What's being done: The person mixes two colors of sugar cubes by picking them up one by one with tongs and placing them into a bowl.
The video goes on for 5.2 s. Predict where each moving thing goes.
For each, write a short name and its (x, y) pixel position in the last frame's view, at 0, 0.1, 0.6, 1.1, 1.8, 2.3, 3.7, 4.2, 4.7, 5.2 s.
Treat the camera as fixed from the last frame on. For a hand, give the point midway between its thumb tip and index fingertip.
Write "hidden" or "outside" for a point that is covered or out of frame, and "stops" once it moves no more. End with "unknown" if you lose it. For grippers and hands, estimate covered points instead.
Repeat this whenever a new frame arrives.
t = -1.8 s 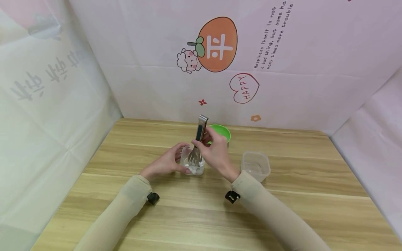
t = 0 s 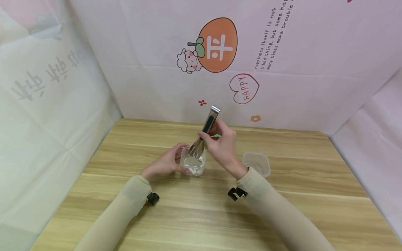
metal tongs with black grip: (205, 132) (208, 128) (225, 115) (234, 110) (233, 109) (231, 113) (202, 138) (202, 140) (200, 145) (202, 142)
right hand: (206, 130) (209, 126) (227, 112) (236, 106) (236, 106) (233, 110) (202, 137) (202, 140) stops

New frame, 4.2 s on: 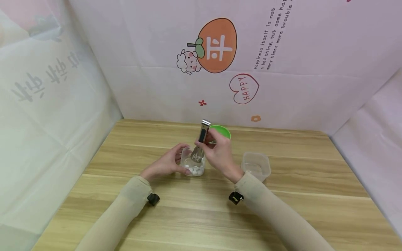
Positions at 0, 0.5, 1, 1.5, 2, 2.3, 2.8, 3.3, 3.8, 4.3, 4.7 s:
metal tongs with black grip: (202, 141) (200, 145) (202, 142) (203, 141) (204, 142) (205, 141) (209, 136) (223, 123) (233, 114) (233, 110) (233, 111)
right hand: (202, 140) (200, 144) (202, 142) (203, 140) (205, 141) (206, 140) (210, 134) (223, 122) (235, 111) (236, 106) (236, 107)

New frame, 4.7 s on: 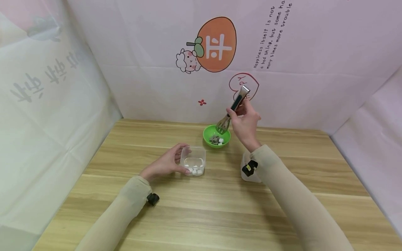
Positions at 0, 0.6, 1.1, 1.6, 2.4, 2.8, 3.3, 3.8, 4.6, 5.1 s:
metal tongs with black grip: (233, 110) (232, 114) (218, 127) (206, 138) (201, 143) stops
right hand: (235, 106) (234, 111) (219, 126) (206, 137) (203, 143) stops

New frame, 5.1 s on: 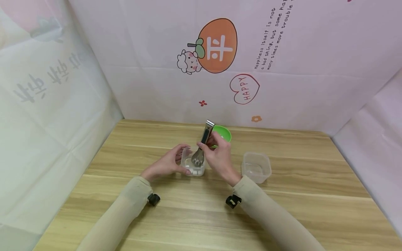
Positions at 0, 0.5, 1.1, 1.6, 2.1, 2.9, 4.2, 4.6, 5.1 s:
metal tongs with black grip: (203, 143) (208, 137) (226, 120) (229, 117) (229, 117) (228, 120) (200, 142) stops
right hand: (204, 142) (209, 135) (227, 117) (231, 112) (232, 113) (229, 117) (201, 142) (198, 142) (198, 140)

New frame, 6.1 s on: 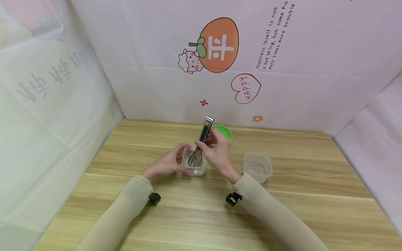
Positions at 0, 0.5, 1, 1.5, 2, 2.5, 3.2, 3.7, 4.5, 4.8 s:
metal tongs with black grip: (202, 141) (205, 140) (205, 141) (205, 141) (208, 136) (224, 120) (229, 112) (228, 116) (219, 130) (208, 136)
right hand: (203, 140) (206, 139) (206, 139) (206, 140) (209, 134) (224, 117) (230, 110) (230, 113) (219, 128) (209, 135)

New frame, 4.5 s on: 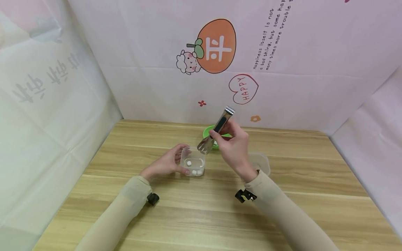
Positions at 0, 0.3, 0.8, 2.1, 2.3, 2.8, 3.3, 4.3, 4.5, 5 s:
metal tongs with black grip: (217, 130) (206, 136) (198, 141) (204, 134) (211, 126) (224, 115) (223, 117) (196, 145) (195, 146) (198, 141)
white sugar cube: (188, 163) (188, 163) (189, 162) (193, 155) (196, 147) (209, 142) (209, 142) hidden hidden hidden
right hand: (217, 129) (207, 135) (199, 140) (205, 131) (212, 123) (226, 111) (224, 113) (198, 144) (196, 145) (199, 141)

